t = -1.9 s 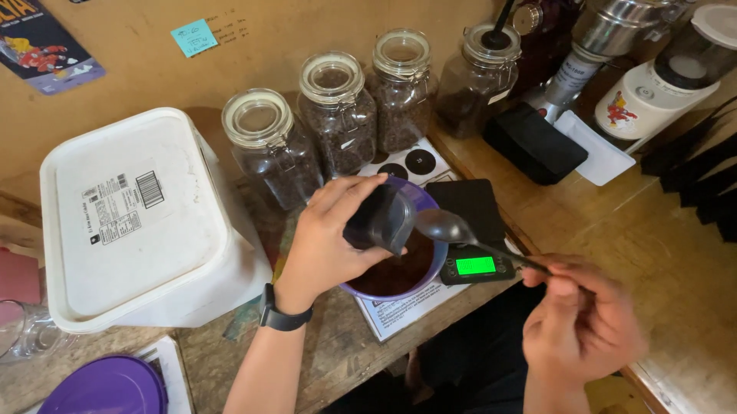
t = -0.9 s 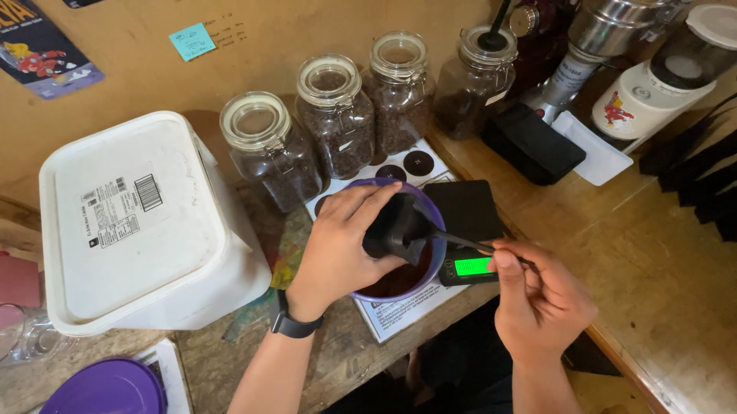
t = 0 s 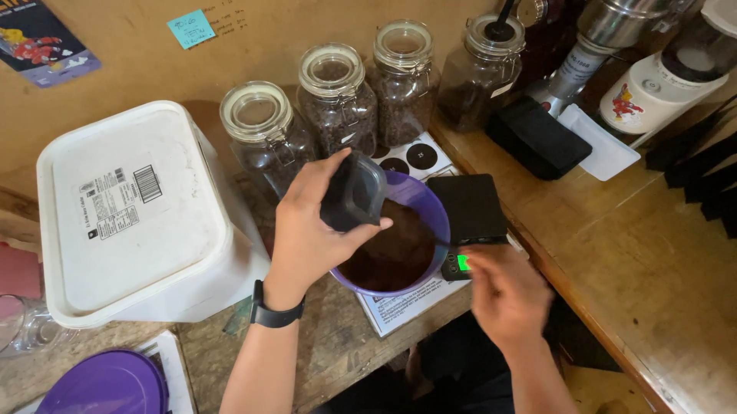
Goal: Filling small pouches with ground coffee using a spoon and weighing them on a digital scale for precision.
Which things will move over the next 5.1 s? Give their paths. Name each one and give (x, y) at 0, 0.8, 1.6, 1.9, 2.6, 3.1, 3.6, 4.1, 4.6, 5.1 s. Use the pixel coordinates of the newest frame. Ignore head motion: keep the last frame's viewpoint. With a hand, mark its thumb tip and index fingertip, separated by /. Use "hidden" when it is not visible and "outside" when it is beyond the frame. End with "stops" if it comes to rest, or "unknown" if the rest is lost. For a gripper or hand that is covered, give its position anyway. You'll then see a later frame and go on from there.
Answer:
small black pouch: (354, 192) (389, 218) (497, 179) (488, 184) (490, 183) (490, 183) (512, 192) (422, 239) (355, 192) (358, 204)
left hand: (389, 223)/(350, 153) (437, 268)/(381, 175) (447, 257)/(401, 169) (444, 249)/(405, 170) (441, 246)/(404, 173) (437, 244)/(402, 172) (447, 252)/(411, 181) (455, 268)/(400, 185) (377, 219)/(343, 152) (359, 223)/(352, 163)
right hand: (475, 260)/(470, 257) (390, 255)/(415, 220) (465, 209)/(489, 225) (462, 212)/(484, 217) (464, 212)/(488, 193) (462, 211)/(482, 208) (465, 217)/(492, 201) (406, 235)/(424, 210) (416, 251)/(422, 223) (403, 270)/(409, 258)

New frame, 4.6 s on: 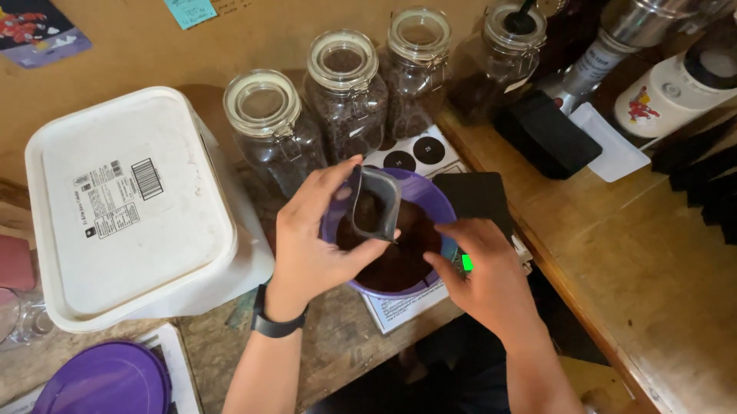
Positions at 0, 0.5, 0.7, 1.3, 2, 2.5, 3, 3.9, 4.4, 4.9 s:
small black pouch: (372, 204) (374, 214) (374, 218) (379, 223) (409, 234) (417, 238) (417, 235) (402, 225) stops
black spoon: hidden hidden (415, 248) (489, 241) (444, 254) (460, 256) (451, 257) (464, 248) (468, 244) (468, 244)
left hand: (394, 232)/(361, 162) (372, 232)/(369, 173) (369, 234)/(371, 177) (369, 237)/(378, 183) (407, 250)/(416, 198) (415, 252)/(424, 202) (416, 252)/(421, 199) (398, 241)/(405, 185) stops
right hand: (427, 258)/(434, 229) (409, 270)/(415, 258) (424, 256)/(420, 262) (516, 261)/(514, 258) (465, 267)/(458, 258) (477, 269)/(483, 265) (464, 264)/(468, 258) (496, 268)/(506, 259) (501, 262)/(511, 257) (501, 261)/(510, 255)

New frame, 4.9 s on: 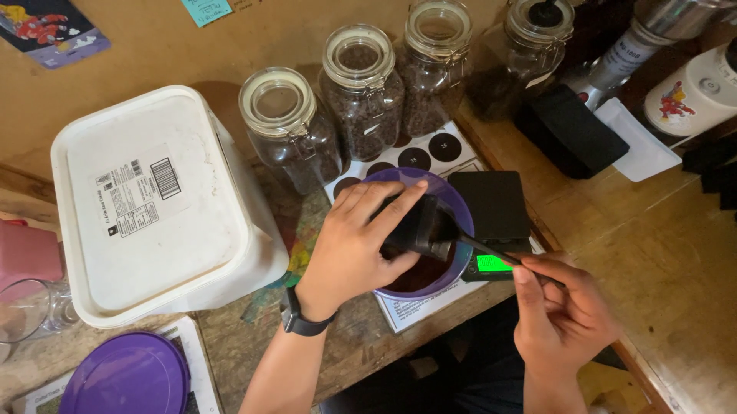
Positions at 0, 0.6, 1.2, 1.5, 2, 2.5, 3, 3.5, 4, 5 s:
small black pouch: (420, 225) (419, 226) (410, 223) (411, 221) (384, 204) (403, 191) (517, 171) (511, 174) (458, 148) (494, 173)
black spoon: (486, 247) (482, 247) (487, 240) (488, 242) (500, 254) (445, 279) (450, 289) (449, 289) (438, 274) (433, 273)
left hand: (411, 244)/(422, 187) (412, 243)/(422, 187) (408, 241)/(419, 186) (408, 238)/(417, 183) (397, 226)/(378, 162) (439, 216)/(389, 152) (537, 196)/(511, 138) (530, 205)/(508, 139) (482, 164)/(433, 102) (527, 207)/(484, 110)
right hand: (520, 267)/(530, 260) (507, 267)/(521, 258) (533, 259)/(535, 253) (534, 263)/(539, 256) (550, 278)/(553, 275) (481, 305)/(484, 296) (483, 319)/(483, 308) (478, 315)/(480, 306) (463, 291)/(464, 285) (505, 288)/(533, 262)

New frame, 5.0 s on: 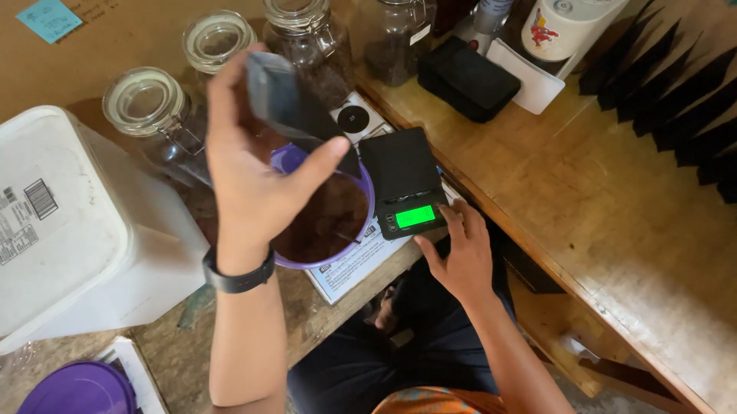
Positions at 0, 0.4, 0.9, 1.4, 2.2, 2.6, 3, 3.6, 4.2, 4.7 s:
small black pouch: (295, 113) (361, 122) (391, 122) (397, 125) (403, 132) stops
left hand: (340, 139)/(260, 52) (391, 148)/(342, 78) (417, 143)/(375, 80) (424, 149)/(377, 87) (431, 154)/(383, 92) (436, 158)/(384, 92) (436, 157)/(379, 91) (433, 159)/(376, 93) stops
right hand: (418, 238)/(441, 207) (412, 234)/(438, 208) (411, 233)/(440, 213) (503, 213)/(527, 190) (502, 211)/(530, 202) stops

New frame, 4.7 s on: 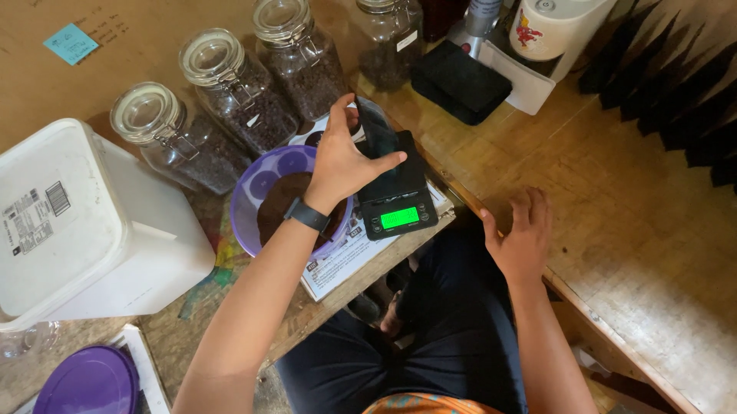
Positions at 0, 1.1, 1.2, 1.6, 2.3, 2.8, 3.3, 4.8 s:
small black pouch: (377, 131) (369, 128) (363, 120) (259, 104) (222, 157) (221, 169) (216, 178) (284, 187)
black spoon: (323, 235) (323, 235) (323, 235) (323, 235) (323, 235) (323, 235) (318, 241) (297, 198)
left hand: (402, 158)/(350, 97) (393, 144)/(346, 93) (388, 136)/(338, 83) (297, 129)/(230, 52) (245, 192)/(207, 112) (244, 203)/(209, 120) (238, 213)/(205, 125) (287, 217)/(275, 139)
right hand: (481, 210)/(510, 202) (480, 210)/(509, 201) (481, 209)/(509, 201) (479, 208)/(505, 197) (474, 206)/(502, 197) (364, 235)/(378, 224) (316, 251)/(317, 239) (300, 202)/(297, 197)

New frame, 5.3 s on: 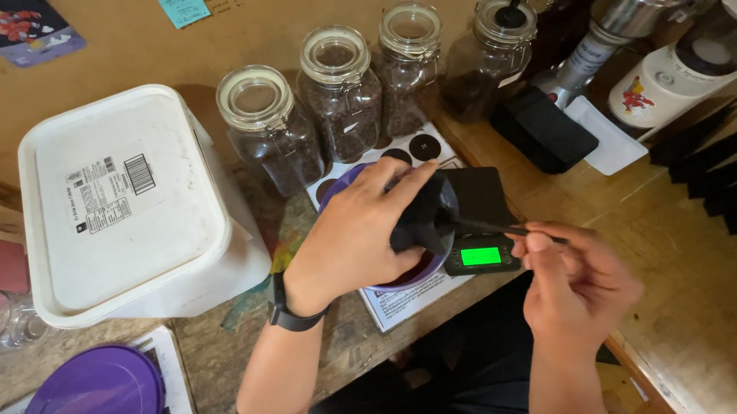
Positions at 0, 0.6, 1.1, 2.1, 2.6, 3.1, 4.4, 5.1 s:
small black pouch: (425, 215) (405, 207) (385, 169) (508, 149) (492, 167) (497, 167) (502, 170) (502, 171)
black spoon: (493, 228) (510, 219) (460, 254) (417, 283) hidden hidden hidden hidden
left hand: (419, 249)/(434, 163) (404, 244)/(411, 156) (405, 202)/(381, 114) (529, 183)/(502, 111) (515, 196)/(484, 131) (520, 198)/(483, 136) (530, 200)/(484, 133) (531, 201)/(482, 127)
right hand: (533, 234)/(536, 226) (574, 234)/(574, 227) (492, 277)/(497, 266) (428, 302)/(424, 295) stops

